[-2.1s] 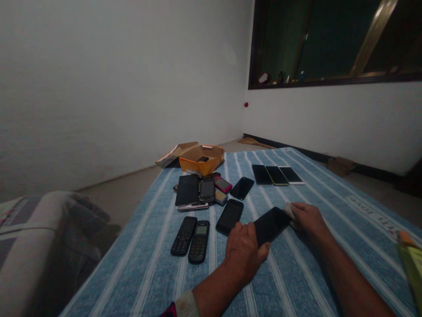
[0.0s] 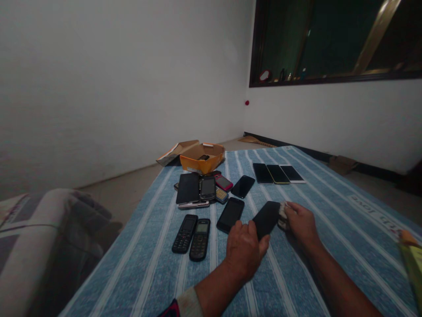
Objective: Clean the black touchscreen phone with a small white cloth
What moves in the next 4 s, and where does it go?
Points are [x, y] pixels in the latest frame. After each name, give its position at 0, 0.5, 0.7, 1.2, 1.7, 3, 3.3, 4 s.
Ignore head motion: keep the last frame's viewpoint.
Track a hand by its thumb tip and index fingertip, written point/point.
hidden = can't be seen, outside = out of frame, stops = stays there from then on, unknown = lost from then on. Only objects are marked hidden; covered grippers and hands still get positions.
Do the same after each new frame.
black touchscreen phone: [264, 221] [265, 219] [264, 219] [264, 219] [264, 218] [265, 211] [263, 215] [264, 225]
small white cloth: [283, 217] [285, 215] [284, 215] [281, 211] hidden [261, 210] [271, 206] [282, 205]
left hand: [264, 237]/[254, 228] [264, 234]/[254, 232] [264, 233]/[254, 234] [263, 231]/[255, 235] [262, 231]/[255, 236] [256, 225]/[251, 231] [258, 226]/[251, 233] [266, 245]/[254, 222]

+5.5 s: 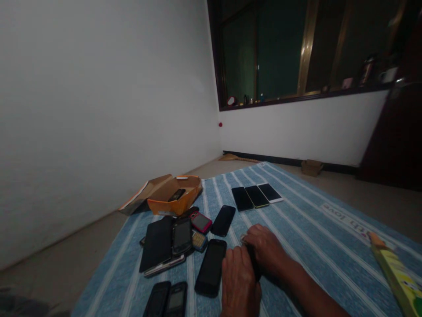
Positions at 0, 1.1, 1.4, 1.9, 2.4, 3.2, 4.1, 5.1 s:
black touchscreen phone: [252, 256] [256, 253] [256, 253] [251, 250] [250, 251] [249, 251] [248, 254] [241, 250]
small white cloth: [243, 240] [270, 241] [261, 228] [269, 235] [262, 236] [265, 239] [268, 247] [254, 233]
left hand: [245, 278]/[248, 253] [244, 280]/[244, 248] [244, 279]/[246, 247] [242, 275]/[242, 247] [242, 276]/[241, 247] [242, 275]/[241, 248] [249, 272]/[236, 249] [246, 258]/[230, 245]
right hand: [249, 243]/[244, 247] [274, 244]/[274, 250] [268, 233]/[260, 235] [272, 237]/[268, 242] [269, 240]/[266, 246] [271, 243]/[266, 248] [275, 245]/[268, 248] [263, 241]/[250, 236]

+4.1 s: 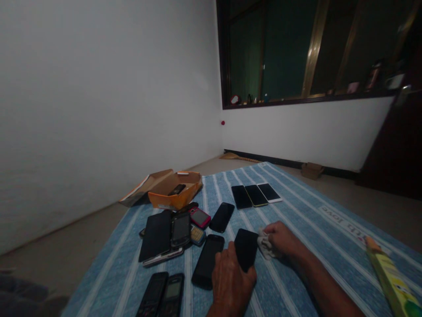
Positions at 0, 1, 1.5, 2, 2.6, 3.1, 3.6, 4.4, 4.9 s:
black touchscreen phone: [245, 250] [238, 246] [238, 246] [239, 246] [243, 250] [245, 257] [246, 264] [243, 261] [243, 260]
small white cloth: [265, 245] [252, 230] [248, 236] [248, 235] [253, 246] [257, 244] [258, 245] [254, 256] [253, 245]
left hand: [245, 268]/[233, 245] [243, 254]/[228, 241] [242, 252]/[228, 241] [242, 252]/[229, 242] [244, 265]/[233, 244] [253, 279]/[236, 250] [253, 301]/[239, 261] [252, 288]/[231, 255] [250, 285]/[229, 254]
right hand: [272, 243]/[265, 245] [260, 238]/[247, 233] [257, 242]/[244, 238] [257, 243]/[244, 237] [261, 249]/[248, 243] [264, 246]/[252, 238] [267, 247]/[256, 237] [256, 261]/[248, 253] [256, 246]/[249, 238]

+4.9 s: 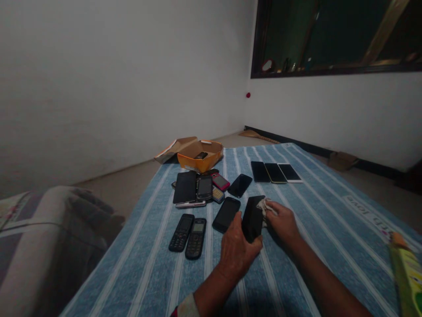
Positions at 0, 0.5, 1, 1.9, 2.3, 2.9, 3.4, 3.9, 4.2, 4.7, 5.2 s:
small white cloth: [264, 210] [261, 208] [261, 215] [271, 233] [266, 225] [271, 224] [261, 222] [251, 215] [250, 203] [249, 202] [256, 214]
left hand: [257, 236]/[241, 212] [256, 235]/[242, 211] [256, 236]/[242, 213] [256, 244]/[252, 218] [253, 244]/[249, 216] [256, 248]/[250, 219] [252, 241]/[245, 221] stops
right hand: [266, 211]/[260, 204] [268, 215]/[258, 207] [268, 224]/[256, 216] [278, 228]/[266, 220] [277, 231]/[263, 223] [282, 224]/[270, 214] [268, 234]/[255, 228] [258, 224]/[246, 219] [258, 211]/[249, 210] [255, 207]/[245, 206] [259, 224]/[250, 219]

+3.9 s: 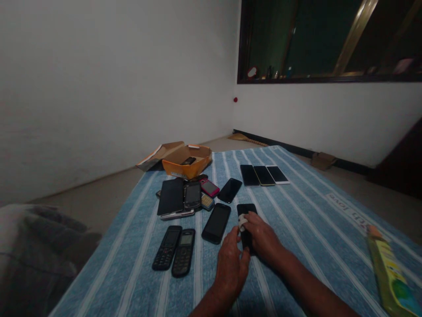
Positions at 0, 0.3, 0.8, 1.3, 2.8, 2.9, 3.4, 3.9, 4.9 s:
black touchscreen phone: [247, 232] [247, 230] [251, 231] [248, 230] [251, 226] [251, 226] [251, 221] stops
small white cloth: [243, 222] [242, 209] [240, 208] [247, 220] [246, 236] [246, 236] [254, 236] [258, 237] [261, 237]
left hand: [244, 248]/[239, 228] [244, 249]/[238, 228] [242, 247]/[238, 228] [243, 247]/[239, 228] [239, 247]/[239, 227] [239, 247]/[240, 228] [248, 245]/[247, 229] [254, 248]/[252, 233] [250, 249]/[253, 245]
right hand: [250, 230]/[238, 226] [249, 217]/[240, 216] [247, 212]/[237, 212] [252, 231]/[242, 226] [252, 251]/[239, 245] [253, 251]/[239, 246] [258, 241]/[250, 238] [259, 237]/[256, 223] [270, 229]/[263, 218]

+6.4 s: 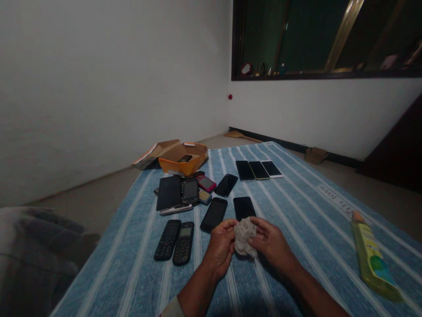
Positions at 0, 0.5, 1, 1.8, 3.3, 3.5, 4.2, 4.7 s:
small white cloth: [245, 237] [250, 239] [252, 227] [251, 224] [250, 238] [252, 236] [245, 234] [248, 240]
left hand: [244, 228]/[240, 226] [239, 232]/[245, 231] [247, 232]/[248, 229] [243, 230]/[242, 226] [247, 241]/[252, 239] [256, 250]/[259, 239] [249, 235]/[249, 236] [250, 242]/[250, 244]
right hand: [244, 241]/[244, 224] [248, 234]/[246, 230] [254, 229]/[253, 226] [259, 226]/[254, 221] [251, 242]/[249, 242] [253, 238]/[250, 236] [249, 241]/[248, 222] [247, 253]/[244, 246]

